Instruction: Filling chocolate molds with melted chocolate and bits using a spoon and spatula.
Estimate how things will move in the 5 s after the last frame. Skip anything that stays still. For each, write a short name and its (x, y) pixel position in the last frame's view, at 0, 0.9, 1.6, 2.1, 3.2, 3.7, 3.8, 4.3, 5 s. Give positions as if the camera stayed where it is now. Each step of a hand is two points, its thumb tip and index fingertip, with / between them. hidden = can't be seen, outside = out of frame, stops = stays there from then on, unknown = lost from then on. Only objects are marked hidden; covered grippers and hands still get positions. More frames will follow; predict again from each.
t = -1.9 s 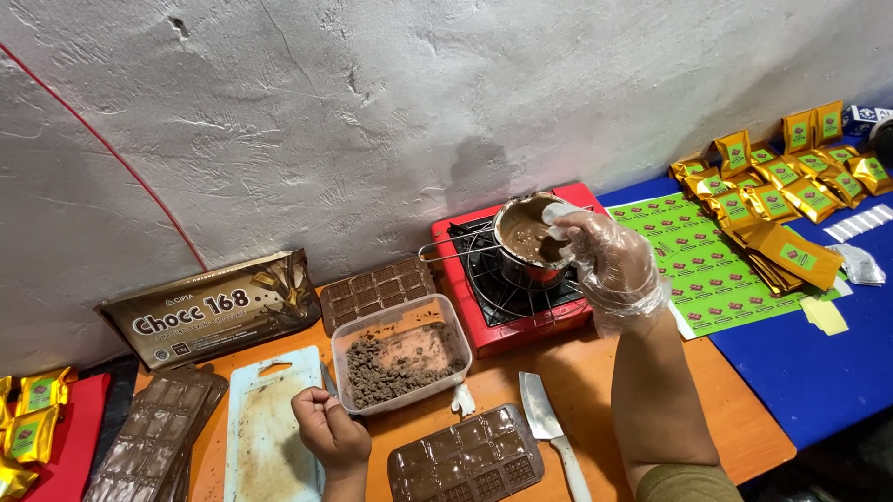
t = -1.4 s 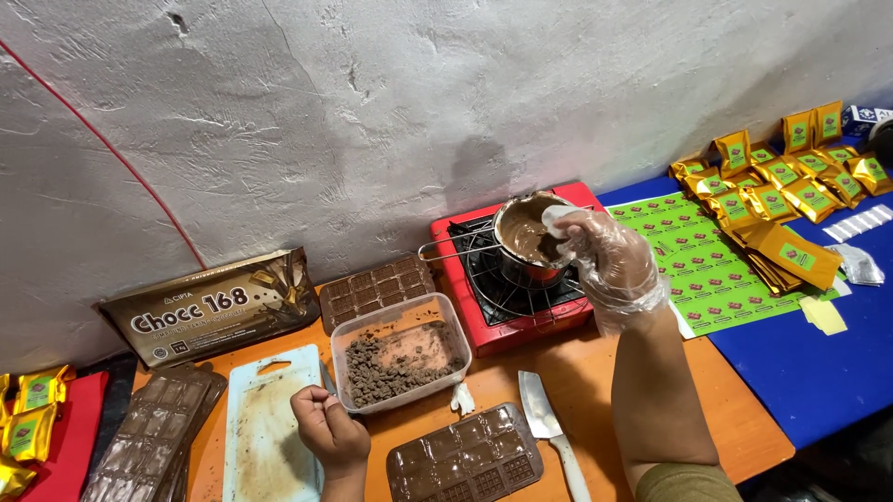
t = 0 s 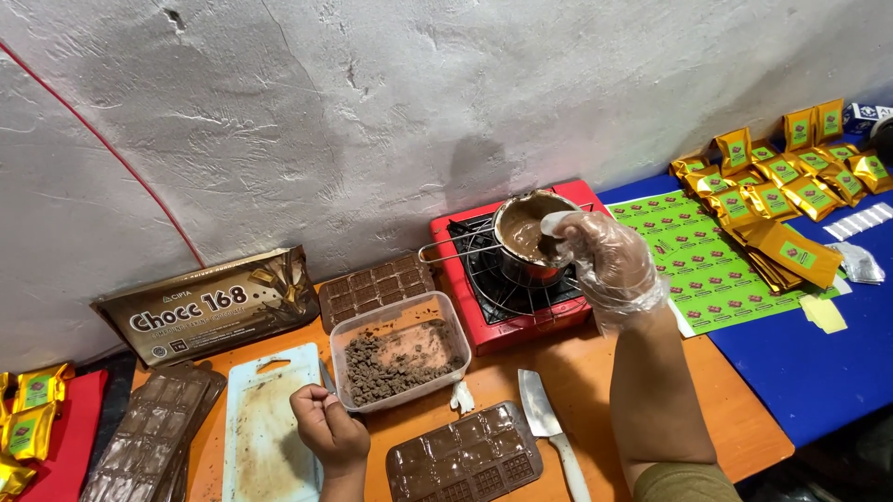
metal spoon: (558, 241) (561, 244) (546, 246) (541, 245) (552, 242) (554, 239) (544, 237) (542, 234) (540, 246)
right hand: (574, 237)/(551, 229) (578, 235)/(554, 233) (576, 253)/(539, 234) (560, 241)/(543, 231) (566, 236)/(547, 224) (566, 235)/(549, 225) (561, 243)/(538, 227) stops

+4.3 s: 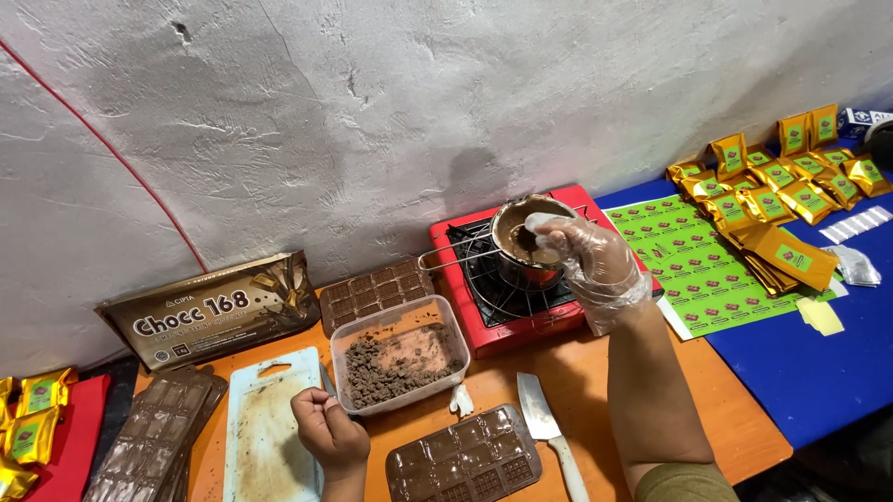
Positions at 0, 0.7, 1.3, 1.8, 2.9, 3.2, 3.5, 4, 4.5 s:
metal spoon: (539, 237) (537, 249) (541, 250) (531, 251) (543, 246) (539, 250) (535, 247) (563, 207) (570, 197)
small steel melting pot with wire handle: (532, 241) (532, 241) (532, 241) (532, 241) (532, 241) (532, 241) (532, 241) (531, 235) (534, 221)
left hand: (328, 405)/(327, 400) (327, 406)/(326, 401) (329, 406)/(327, 400) (330, 407)/(329, 401) (344, 406)/(336, 404) (376, 396)/(357, 381) (430, 315)/(412, 280) (458, 268)/(446, 250) (459, 237)/(438, 242)
right hand: (555, 247)/(535, 228) (560, 247)/(536, 236) (563, 238)/(541, 240) (552, 243)/(534, 239) (566, 213)/(550, 231) (556, 227)/(541, 244) (545, 227)/(538, 244) (593, 207)/(580, 222) (606, 207)/(587, 219)

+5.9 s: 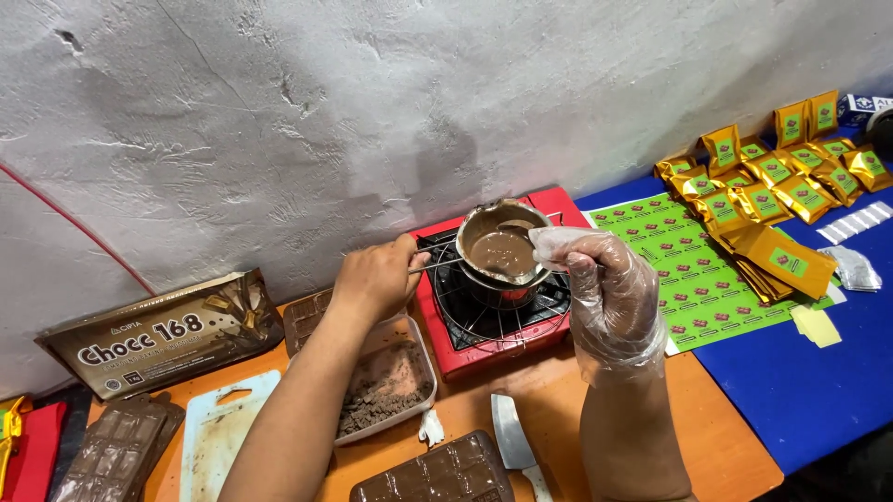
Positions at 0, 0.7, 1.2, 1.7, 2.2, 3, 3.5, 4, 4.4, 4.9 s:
metal spoon: (530, 233) (531, 243) (519, 272) (499, 274) (491, 277) (524, 266) (522, 272) (513, 264) (506, 271) (503, 264)
left hand: (425, 260)/(405, 261) (401, 296)/(397, 241) (290, 439)/(289, 445) (311, 449)/(305, 465) (283, 434)/(261, 414) (296, 441)/(278, 396) stops
right hand: (569, 244)/(548, 253) (561, 247)/(551, 260) (538, 252)/(530, 258) (523, 263)/(506, 263) (509, 273)/(499, 278) (539, 257)/(520, 251) (554, 247)/(542, 246) (550, 265)/(531, 253) (541, 264)/(519, 256) (549, 275)/(506, 253)

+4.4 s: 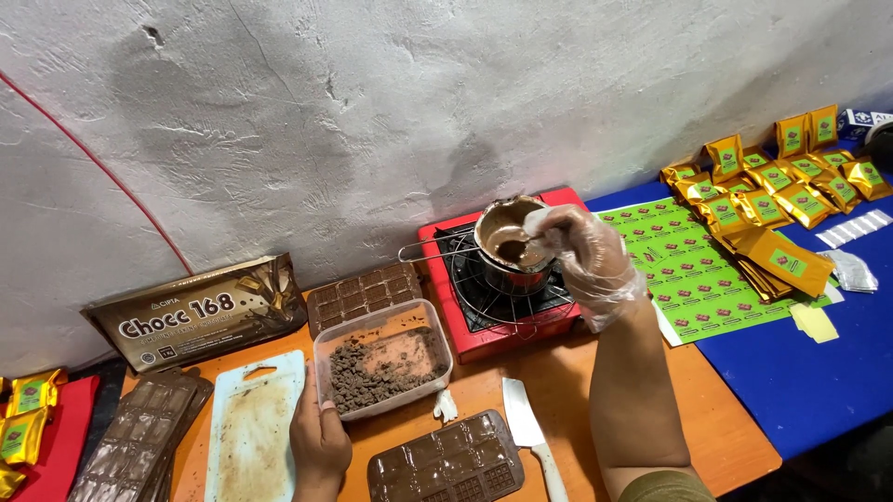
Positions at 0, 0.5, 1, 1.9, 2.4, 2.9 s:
metal spoon: (526, 244) (523, 238) (524, 238) (534, 251) (545, 209) (558, 206)
right hand: (558, 239)/(538, 230) (564, 250)/(527, 227) (546, 242)/(527, 228) (551, 226)/(549, 218) (598, 207)/(592, 202) (604, 216)/(599, 215)

